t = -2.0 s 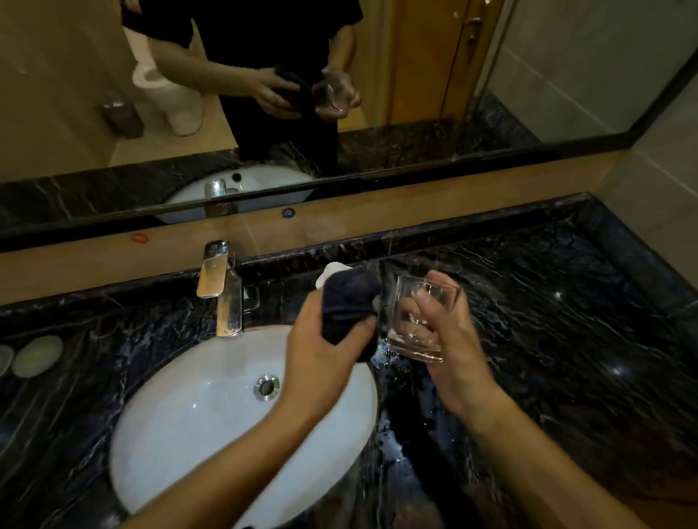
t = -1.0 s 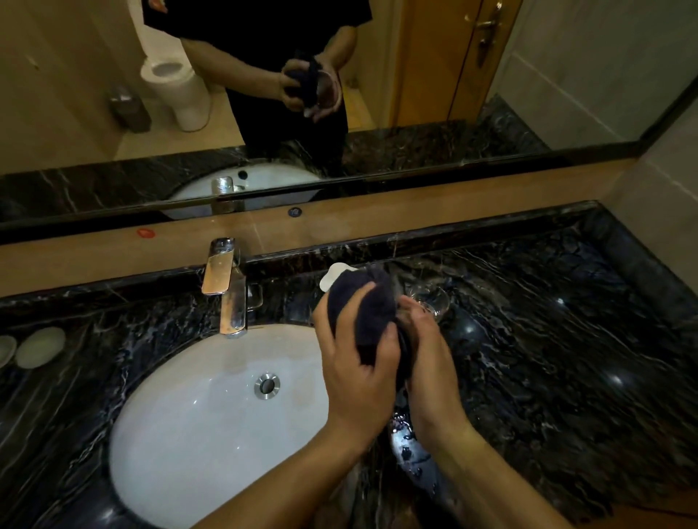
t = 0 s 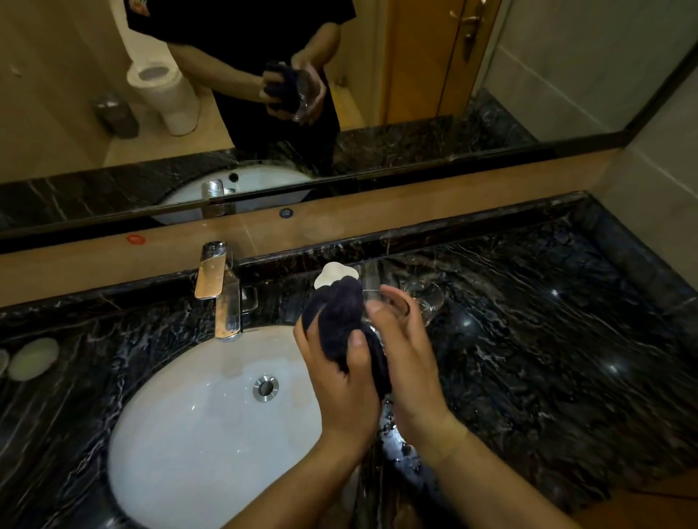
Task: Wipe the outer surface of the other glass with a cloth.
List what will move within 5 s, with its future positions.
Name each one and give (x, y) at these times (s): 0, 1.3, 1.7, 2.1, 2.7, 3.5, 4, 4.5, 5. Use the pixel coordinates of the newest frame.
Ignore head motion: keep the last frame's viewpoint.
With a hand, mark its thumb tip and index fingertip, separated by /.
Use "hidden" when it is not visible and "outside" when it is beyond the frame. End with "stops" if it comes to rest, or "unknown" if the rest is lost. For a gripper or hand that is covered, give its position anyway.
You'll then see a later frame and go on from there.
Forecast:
dark navy cloth: (344, 322) (344, 338) (337, 316) (359, 311) (340, 316) (346, 326) (363, 319) (334, 326) (367, 333)
clear drinking glass: (384, 319) (386, 317) (375, 310) (395, 304) (381, 313) (393, 319) (394, 312) (374, 321) (402, 329)
left hand: (358, 325)/(342, 292) (362, 348)/(341, 304) (339, 314)/(347, 303) (386, 325)/(366, 287) (348, 316)/(339, 291) (360, 338)/(345, 303) (392, 337)/(360, 293) (342, 328)/(338, 303) (388, 348)/(367, 307)
right hand: (371, 304)/(369, 286) (399, 293)/(388, 285) (422, 263)/(384, 281) (402, 277)/(395, 283) (429, 272)/(392, 287) (405, 292)/(383, 291) (391, 279)/(366, 282) (393, 292)/(369, 288) (395, 307)/(364, 300)

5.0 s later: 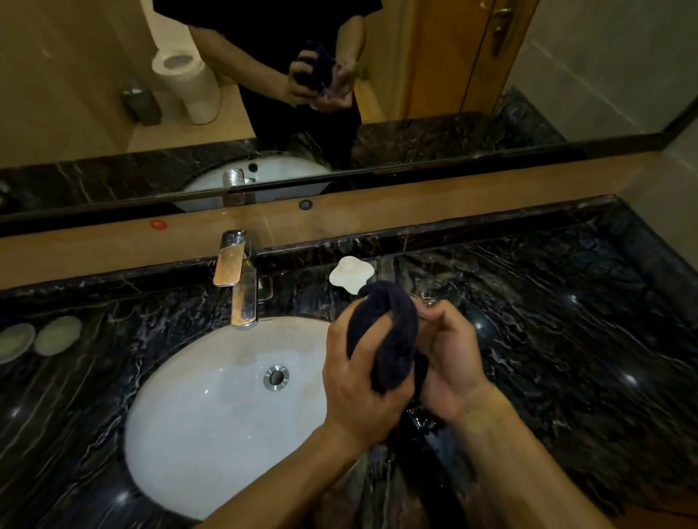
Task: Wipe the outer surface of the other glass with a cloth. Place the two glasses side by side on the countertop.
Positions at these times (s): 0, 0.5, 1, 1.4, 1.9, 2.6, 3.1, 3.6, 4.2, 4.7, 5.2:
dark navy cloth: (387, 329) (377, 359) (307, 273) (311, 271) (309, 296) (309, 296) (309, 296) (309, 296) hidden hidden hidden
clear drinking glass: (420, 327) (415, 369) (444, 362) (481, 366) (521, 379) (524, 402) (491, 480) outside outside outside outside
clear drinking glass: (440, 297) (440, 297) (440, 297) (440, 297) (446, 298) (444, 337) outside outside hidden outside outside
left hand: (406, 346)/(387, 303) (380, 349)/(378, 360) (319, 285)/(305, 268) (333, 289)/(319, 263) (454, 330)/(426, 276) (447, 368)/(429, 314) outside/(377, 458) outside outside outside outside
right hand: (414, 305)/(383, 296) (431, 337)/(408, 333) (461, 334)/(437, 331) (460, 376)/(472, 332) (494, 384)/(517, 346) (487, 416)/(523, 364) outside/(477, 437) outside outside outside outside

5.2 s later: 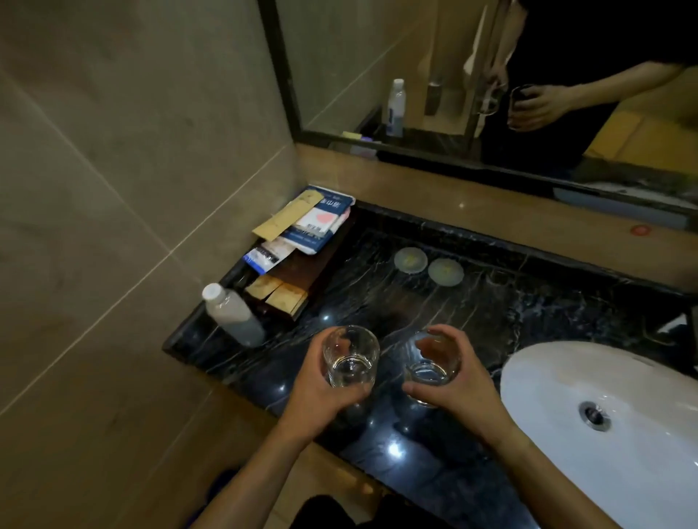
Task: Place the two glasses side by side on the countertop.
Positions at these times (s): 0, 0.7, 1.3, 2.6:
clear drinking glass: (430, 364) (445, 299) (446, 250) (447, 254)
clear drinking glass: (351, 358) (385, 252) (407, 221) (409, 229)
left hand: (374, 391)/(350, 332) (396, 299)/(391, 257) (410, 261)/(406, 229) (413, 268)/(406, 232)
right hand: (404, 393)/(426, 331) (413, 304)/(453, 278) (427, 259)/(458, 232) (428, 266)/(476, 241)

